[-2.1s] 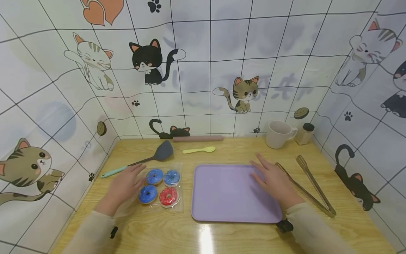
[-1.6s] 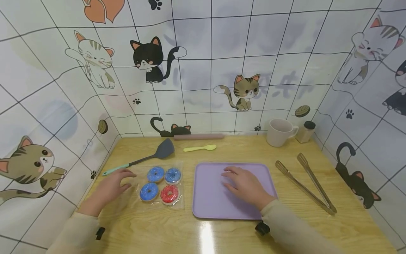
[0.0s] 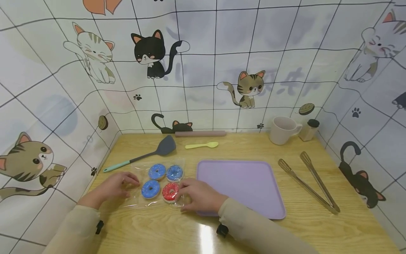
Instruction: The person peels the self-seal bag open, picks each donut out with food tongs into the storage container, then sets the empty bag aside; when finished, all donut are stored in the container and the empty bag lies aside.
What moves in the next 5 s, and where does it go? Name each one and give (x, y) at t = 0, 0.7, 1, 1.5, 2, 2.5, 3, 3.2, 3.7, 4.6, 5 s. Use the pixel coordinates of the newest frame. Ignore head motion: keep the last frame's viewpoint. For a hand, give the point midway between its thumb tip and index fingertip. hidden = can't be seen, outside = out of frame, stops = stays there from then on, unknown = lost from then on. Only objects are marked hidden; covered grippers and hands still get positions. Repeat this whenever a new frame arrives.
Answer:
right hand: (181, 207) (183, 204) (185, 201) (191, 199) (190, 191) (181, 188) (179, 189) (181, 191) (184, 190) (198, 187) (198, 185)

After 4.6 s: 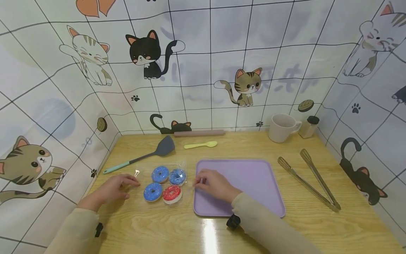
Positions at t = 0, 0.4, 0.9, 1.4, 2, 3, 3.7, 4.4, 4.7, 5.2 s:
left hand: (138, 191) (138, 191) (138, 191) (138, 191) (138, 191) (138, 191) (138, 191) (141, 187) (150, 178) (160, 178)
right hand: (197, 186) (196, 184) (188, 178) (186, 178) (189, 176) (201, 178) (203, 181) (197, 179) (196, 184) (196, 186)

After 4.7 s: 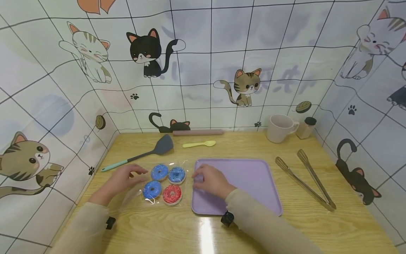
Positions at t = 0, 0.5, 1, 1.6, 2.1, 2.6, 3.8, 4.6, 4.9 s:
left hand: (148, 176) (158, 177) (158, 176) (159, 174) (156, 169) (153, 167) (153, 170) stops
right hand: (195, 183) (195, 185) (195, 185) (195, 185) (195, 185) (198, 183) (276, 181) (312, 180) (316, 182)

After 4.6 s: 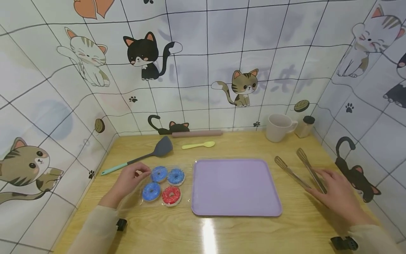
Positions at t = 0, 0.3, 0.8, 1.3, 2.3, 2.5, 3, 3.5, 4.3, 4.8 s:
metal food tongs: (306, 179) (306, 179) (306, 178) (296, 172) (230, 178) (224, 177) (220, 174) (213, 177) (207, 178) (216, 179)
blue donut with dark sprinkles: (176, 177) (176, 177) (176, 177) (176, 177) (176, 177) (176, 177) (176, 177) (176, 177) (178, 177) (185, 177)
right hand: (311, 179) (315, 181) (316, 182) (304, 176) (239, 180) (232, 179) (229, 177) (221, 178) (215, 177) (224, 179)

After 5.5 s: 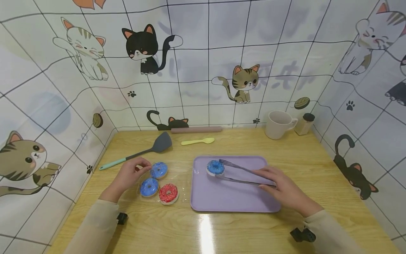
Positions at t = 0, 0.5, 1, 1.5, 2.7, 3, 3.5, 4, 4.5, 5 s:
metal food tongs: (247, 176) (272, 177) (279, 178) (281, 178) (219, 174) (212, 178) (205, 185) (201, 189) (200, 190) (206, 187)
blue donut with dark sprinkles: (216, 168) (241, 166) (246, 167) stops
right hand: (258, 179) (283, 180) (290, 181) (291, 181) (230, 176) (223, 179) (215, 185) (210, 188) (208, 190) (214, 187)

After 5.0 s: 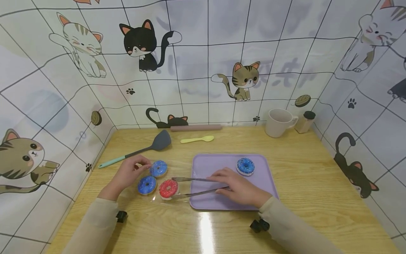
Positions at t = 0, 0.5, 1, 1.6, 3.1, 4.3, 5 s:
metal food tongs: (205, 186) (219, 183) (234, 177) (246, 172) (222, 178) (185, 182) (181, 184)
red frosted donut: (168, 189) (183, 182) (199, 171) (212, 163) stops
right hand: (213, 186) (229, 183) (245, 179) (255, 175) (231, 181) (196, 184) (188, 184)

